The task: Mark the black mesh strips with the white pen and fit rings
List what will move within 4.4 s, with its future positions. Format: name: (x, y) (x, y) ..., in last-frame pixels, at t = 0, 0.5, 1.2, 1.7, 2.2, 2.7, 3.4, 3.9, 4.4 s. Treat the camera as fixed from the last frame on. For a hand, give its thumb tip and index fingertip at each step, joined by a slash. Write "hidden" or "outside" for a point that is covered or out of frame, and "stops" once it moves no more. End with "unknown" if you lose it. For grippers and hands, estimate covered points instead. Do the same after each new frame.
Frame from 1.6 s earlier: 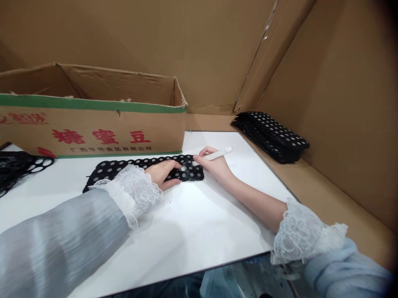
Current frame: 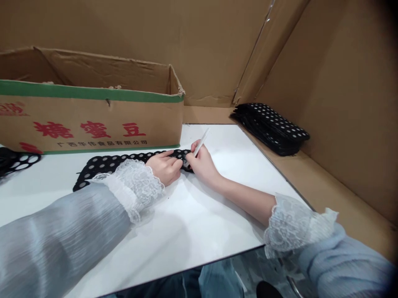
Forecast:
white pen: (198, 147) (197, 149) (208, 150) (205, 152) (202, 148) (200, 147) (200, 147) (201, 146) (199, 141)
left hand: (179, 167)/(176, 171) (176, 167)/(178, 162) (176, 166)/(183, 165) (185, 173)/(184, 169) (190, 171)/(187, 169) (190, 173)/(187, 169) (189, 172)/(185, 169) (193, 169)/(187, 168) (190, 166)/(185, 169)
right hand: (190, 157)/(193, 152) (191, 160)/(192, 156) (198, 155)/(201, 151) (199, 159)/(202, 157) (196, 155)/(195, 155) (194, 155)/(190, 157) (194, 156)/(190, 158) (196, 154)/(191, 155) (193, 153)/(186, 154)

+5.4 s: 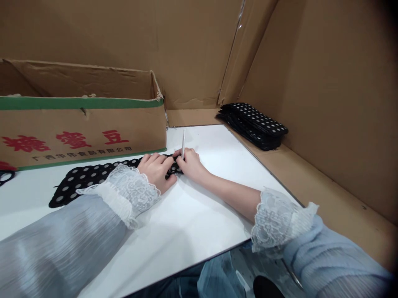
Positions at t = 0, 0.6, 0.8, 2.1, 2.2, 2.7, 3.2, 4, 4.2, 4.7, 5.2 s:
white pen: (183, 147) (190, 144) (187, 145) (186, 141) (185, 141) (183, 140) (184, 143) (188, 142) (191, 146) (188, 145) (181, 138)
left hand: (171, 172)/(169, 171) (181, 177)/(172, 166) (179, 179)/(173, 166) (171, 170)/(169, 170) (171, 170)/(168, 172) (173, 171)/(168, 172) (169, 170)/(166, 168) (173, 171)/(164, 169) (170, 173)/(167, 165) (168, 171)/(168, 167) (169, 167)/(169, 162)
right hand: (179, 158)/(173, 158) (179, 148)/(176, 152) (178, 153)/(176, 157) (174, 144)/(176, 158) (174, 143)/(176, 158) (175, 148)/(174, 162) (176, 152)/(173, 159) (180, 149)/(177, 155) (181, 149)/(182, 151) (181, 153)/(180, 152) (178, 149)/(175, 146)

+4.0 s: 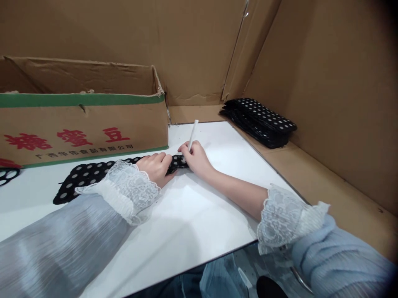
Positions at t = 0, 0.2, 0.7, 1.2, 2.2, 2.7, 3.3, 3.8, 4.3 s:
white pen: (192, 139) (194, 142) (191, 141) (184, 135) (185, 138) (186, 137) (188, 142) (190, 137) (187, 141)
left hand: (176, 169)/(166, 166) (172, 171)/(170, 163) (171, 168)/(171, 165) (172, 164)/(171, 159) (170, 169)/(172, 162) (165, 161)/(166, 164) stops
right hand: (183, 146)/(180, 152) (184, 146)/(184, 148) (184, 150)/(183, 149) (181, 145)/(178, 143) (180, 147)/(178, 146) (180, 147)/(178, 146) (180, 147)/(180, 146) (182, 146)/(180, 144) (180, 149)/(179, 147)

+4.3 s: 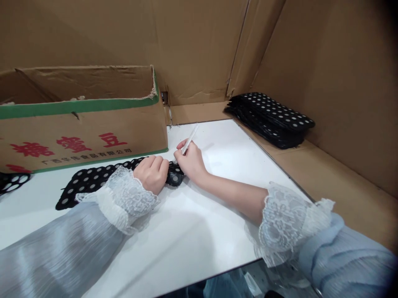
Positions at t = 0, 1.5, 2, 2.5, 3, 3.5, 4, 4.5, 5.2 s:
white pen: (187, 143) (197, 160) (202, 154) (201, 154) (195, 158) (188, 163) (184, 168) (179, 177) (185, 164)
left hand: (163, 168)/(164, 169) (172, 162)/(171, 156) (172, 159)/(171, 155) (170, 156)/(169, 159) (170, 157)/(167, 161) (169, 156)/(166, 160) (167, 153)/(164, 159) (165, 152)/(163, 156) (171, 153)/(170, 153)
right hand: (180, 152)/(179, 150) (178, 161)/(183, 161) (183, 151)/(187, 154) (181, 151)/(186, 155) (177, 154)/(182, 156) (175, 151)/(173, 151) (172, 153)/(173, 153) (171, 158)/(169, 157) (175, 156)/(177, 156)

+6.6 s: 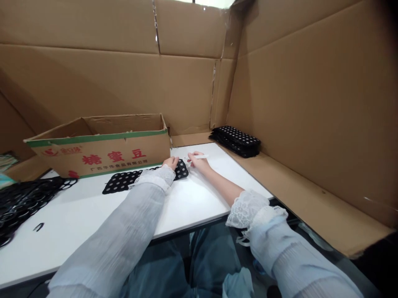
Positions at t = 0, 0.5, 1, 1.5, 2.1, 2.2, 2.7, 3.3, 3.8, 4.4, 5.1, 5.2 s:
white pen: (198, 157) (198, 157) (201, 159) (200, 160) (191, 165) (188, 167) (190, 163) (199, 157) (197, 158) (188, 166) (193, 162) (196, 158)
left hand: (180, 161)/(178, 158) (180, 160)/(178, 158) (181, 162)/(179, 164) (181, 161)/(179, 162) (180, 165)/(180, 165) (180, 165)/(180, 165) (180, 162)/(179, 165) (177, 166)/(179, 162) (181, 168)/(181, 167) (179, 166)/(179, 166) (179, 165)/(179, 163) (178, 166)/(179, 162)

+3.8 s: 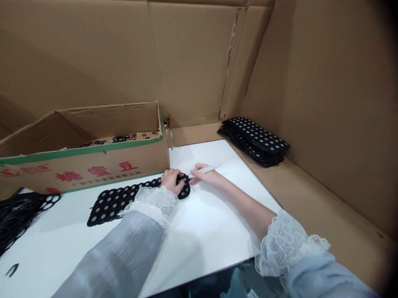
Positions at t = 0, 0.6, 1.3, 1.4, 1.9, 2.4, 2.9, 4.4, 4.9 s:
white pen: (204, 171) (192, 183) (198, 177) (202, 171) (208, 168) (208, 169) (208, 169) (205, 174) (205, 171)
right hand: (191, 171)/(196, 174) (184, 172)/(186, 175) (188, 169)/(192, 172) (190, 167)/(194, 172) (193, 171)/(199, 173) (192, 171)/(200, 174) (192, 172)/(199, 175) (188, 173)/(193, 178) (189, 171)/(193, 177)

